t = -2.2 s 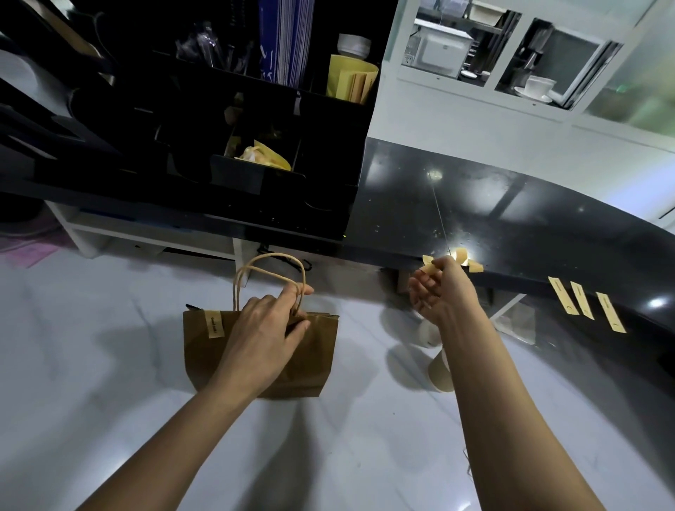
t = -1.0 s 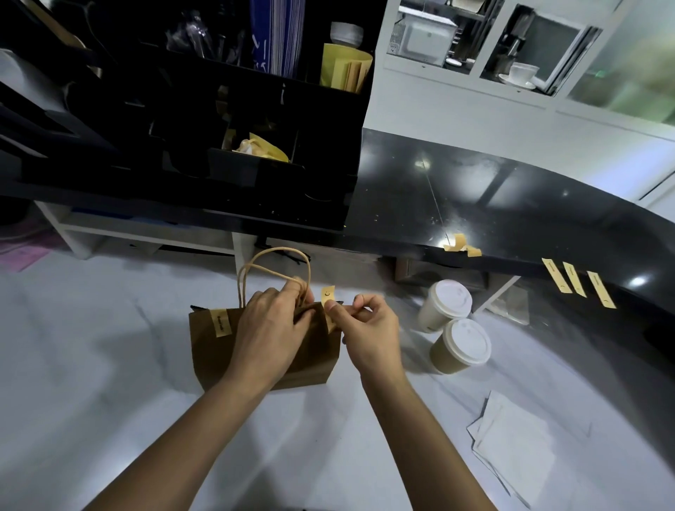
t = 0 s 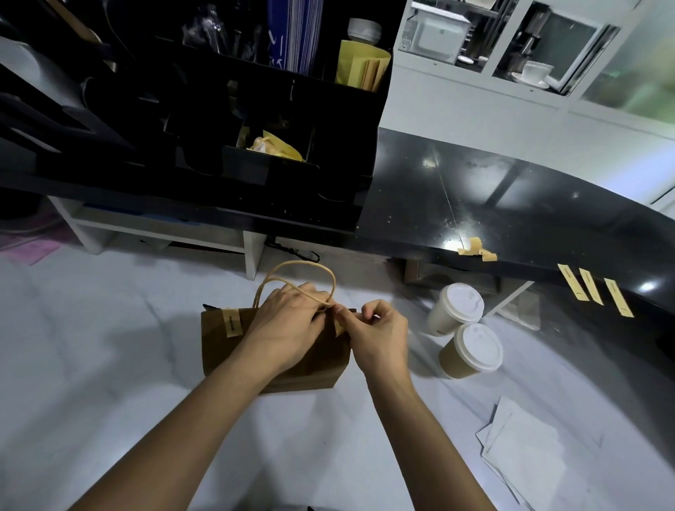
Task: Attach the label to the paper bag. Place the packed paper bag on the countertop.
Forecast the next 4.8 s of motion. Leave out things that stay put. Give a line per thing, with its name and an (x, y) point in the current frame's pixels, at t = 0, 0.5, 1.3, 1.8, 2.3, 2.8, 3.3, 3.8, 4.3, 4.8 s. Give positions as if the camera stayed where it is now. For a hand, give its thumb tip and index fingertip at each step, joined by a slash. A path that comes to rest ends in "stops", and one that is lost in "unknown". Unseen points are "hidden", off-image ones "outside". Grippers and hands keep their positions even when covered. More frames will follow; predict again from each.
yellow label sticker: (339, 321) (337, 324) (341, 323) (339, 321) (341, 318) (341, 318) (340, 317) (347, 296) (404, 308) (519, 385)
sealed brown paper bag: (276, 350) (276, 350) (276, 350) (276, 350) (276, 350) (279, 353) (269, 357) (273, 345) (314, 353) (421, 435)
left hand: (326, 306)/(335, 304) (330, 306)/(337, 305) (343, 309)/(342, 311) (339, 312)/(339, 295) (295, 319)/(307, 289) (212, 345)/(191, 307) (225, 374)/(209, 336) (230, 352)/(215, 314) (273, 347)/(260, 295) (359, 400)/(359, 333)
right hand: (334, 305)/(361, 321) (339, 310)/(361, 323) (335, 332)/(336, 336) (336, 330)/(336, 338) (340, 325)/(340, 333) (325, 348)/(352, 336) (310, 360)/(339, 343) (319, 345)/(352, 325) (367, 367)/(410, 347) (476, 461)/(539, 453)

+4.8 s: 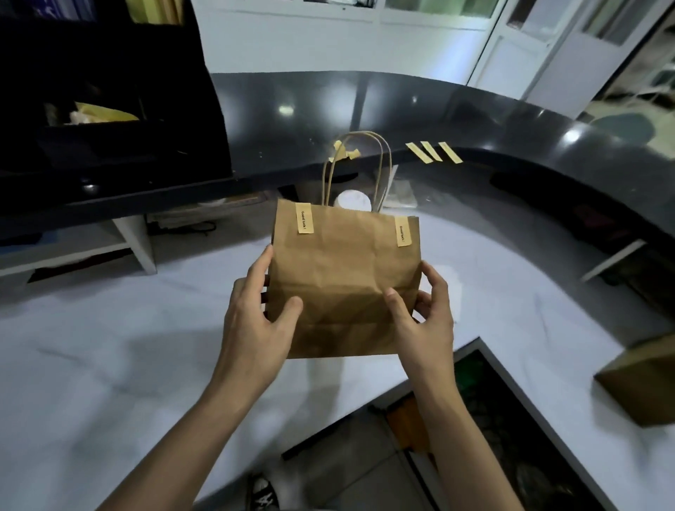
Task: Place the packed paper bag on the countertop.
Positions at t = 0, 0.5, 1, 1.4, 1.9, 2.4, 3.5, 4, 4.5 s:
yellow label sticker: (403, 231) (550, 294) outside outside outside outside outside outside outside
sealed brown paper bag: (344, 281) (499, 350) outside outside outside outside outside outside outside
left hand: (297, 297)/(272, 245) (427, 344)/(414, 285) (636, 471)/(635, 400) outside outside outside outside outside outside
right hand: (392, 289)/(426, 262) (537, 359)/(583, 337) outside outside outside outside outside outside outside

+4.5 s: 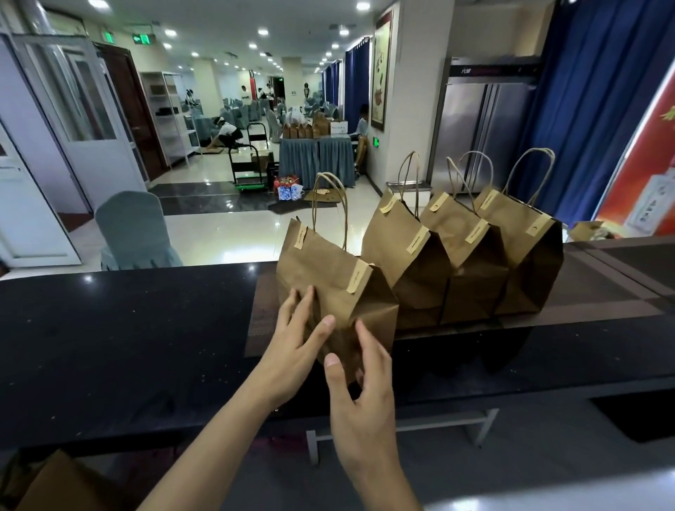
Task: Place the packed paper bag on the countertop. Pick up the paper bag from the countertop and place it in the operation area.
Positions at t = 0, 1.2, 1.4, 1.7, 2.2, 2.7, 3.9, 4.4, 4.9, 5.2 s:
yellow label sticker: (359, 277) (364, 245) (359, 242) (359, 242) (359, 242) hidden hidden hidden hidden hidden
sealed brown paper bag: (337, 300) (354, 274) (350, 274) (350, 273) (350, 273) (350, 273) hidden hidden hidden hidden
open brown paper bag: (55, 486) (55, 486) (55, 486) (55, 486) (55, 486) (55, 486) outside outside outside outside
left hand: (334, 316)/(311, 280) (331, 290)/(327, 258) (328, 296)/(321, 261) (299, 322)/(288, 279) (174, 386)/(156, 332) outside outside outside outside outside
right hand: (331, 356)/(358, 315) (377, 320)/(384, 297) (379, 322)/(384, 298) (355, 329)/(359, 301) (239, 356)/(245, 324) (55, 425)/(69, 386) (6, 497)/(27, 499) outside outside outside

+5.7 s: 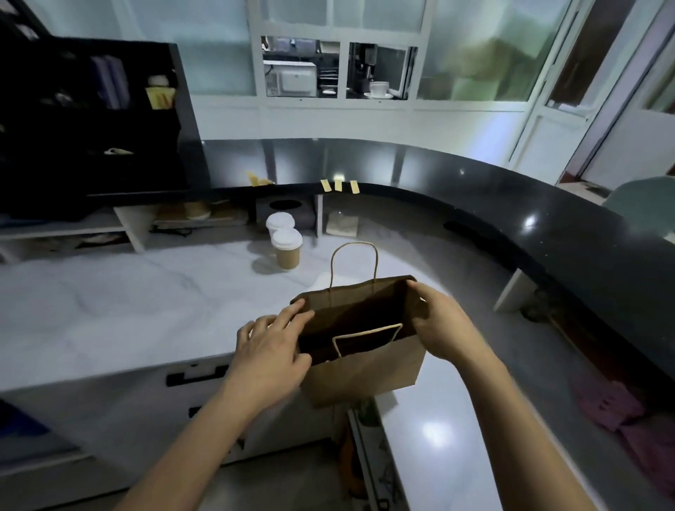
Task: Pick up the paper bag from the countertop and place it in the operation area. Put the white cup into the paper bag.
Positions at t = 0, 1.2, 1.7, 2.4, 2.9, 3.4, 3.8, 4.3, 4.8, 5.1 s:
open brown paper bag: (361, 341) (194, 279) (191, 255) (182, 246) stops
brown cup with white lid: (287, 249) (287, 249) (287, 249) (287, 249) (283, 246) (280, 247) (249, 210) (171, 182) (164, 228) (156, 240)
left hand: (298, 346)/(309, 302) (126, 268)/(134, 241) (130, 238)/(142, 218) (142, 229)/(138, 214) (146, 231)/(138, 214) (141, 231)/(137, 214) (141, 229)/(136, 212) (144, 231)/(123, 196) (138, 228)/(124, 197) (142, 233)/(122, 195)
right hand: (421, 314)/(403, 275) (230, 244)/(222, 221) (226, 227)/(220, 206) (208, 213)/(209, 195) (259, 236)/(290, 226) (262, 237)/(288, 230) (234, 199)/(261, 189) (161, 167)/(186, 161) (156, 234)/(158, 210) (151, 246)/(150, 224)

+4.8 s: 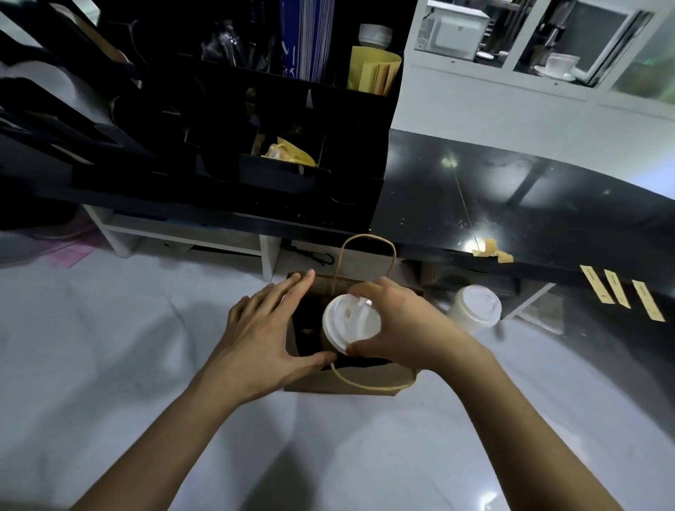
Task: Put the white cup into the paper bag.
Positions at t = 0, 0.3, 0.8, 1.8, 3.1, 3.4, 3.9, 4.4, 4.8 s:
brown cup with white lid: (349, 323) (326, 329) (314, 334) (320, 336) stops
white cup with lid: (474, 310) (474, 310) (474, 310) (474, 310) (464, 313) (464, 324) (474, 303) (474, 271) (389, 313)
right hand: (344, 347)/(345, 286) (323, 349)/(321, 295) (324, 343)/(307, 307) (373, 307)/(367, 290) (451, 321)/(485, 295) (448, 330)/(487, 305) (461, 305)/(504, 278) (492, 280)/(518, 235) (383, 330)/(409, 274)

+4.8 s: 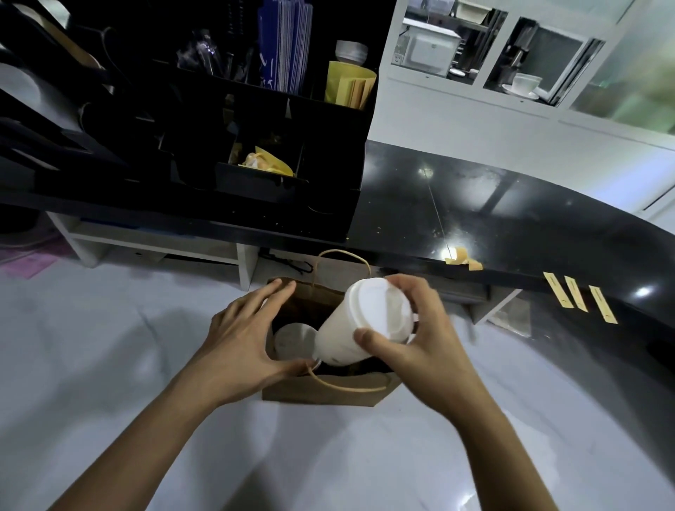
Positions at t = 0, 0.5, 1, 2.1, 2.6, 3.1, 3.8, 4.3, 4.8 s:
white cup with lid: (364, 321) (364, 327) (351, 336) (348, 339) (347, 350) (347, 355) (353, 349) stops
left hand: (316, 364)/(291, 276) (313, 363)/(291, 276) (315, 365)/(295, 278) (315, 365)/(294, 278) (313, 363)/(293, 278) (311, 367)/(293, 281) (302, 335)/(295, 281) (292, 305)/(294, 265) (274, 246)/(278, 203)
right hand: (358, 338)/(384, 283) (352, 347)/(377, 296) (350, 355)/(362, 304) (357, 350)/(357, 304) (357, 355)/(350, 318) (361, 341)/(352, 325) (341, 328)/(338, 307) (347, 278)/(336, 269) (321, 227)/(307, 211)

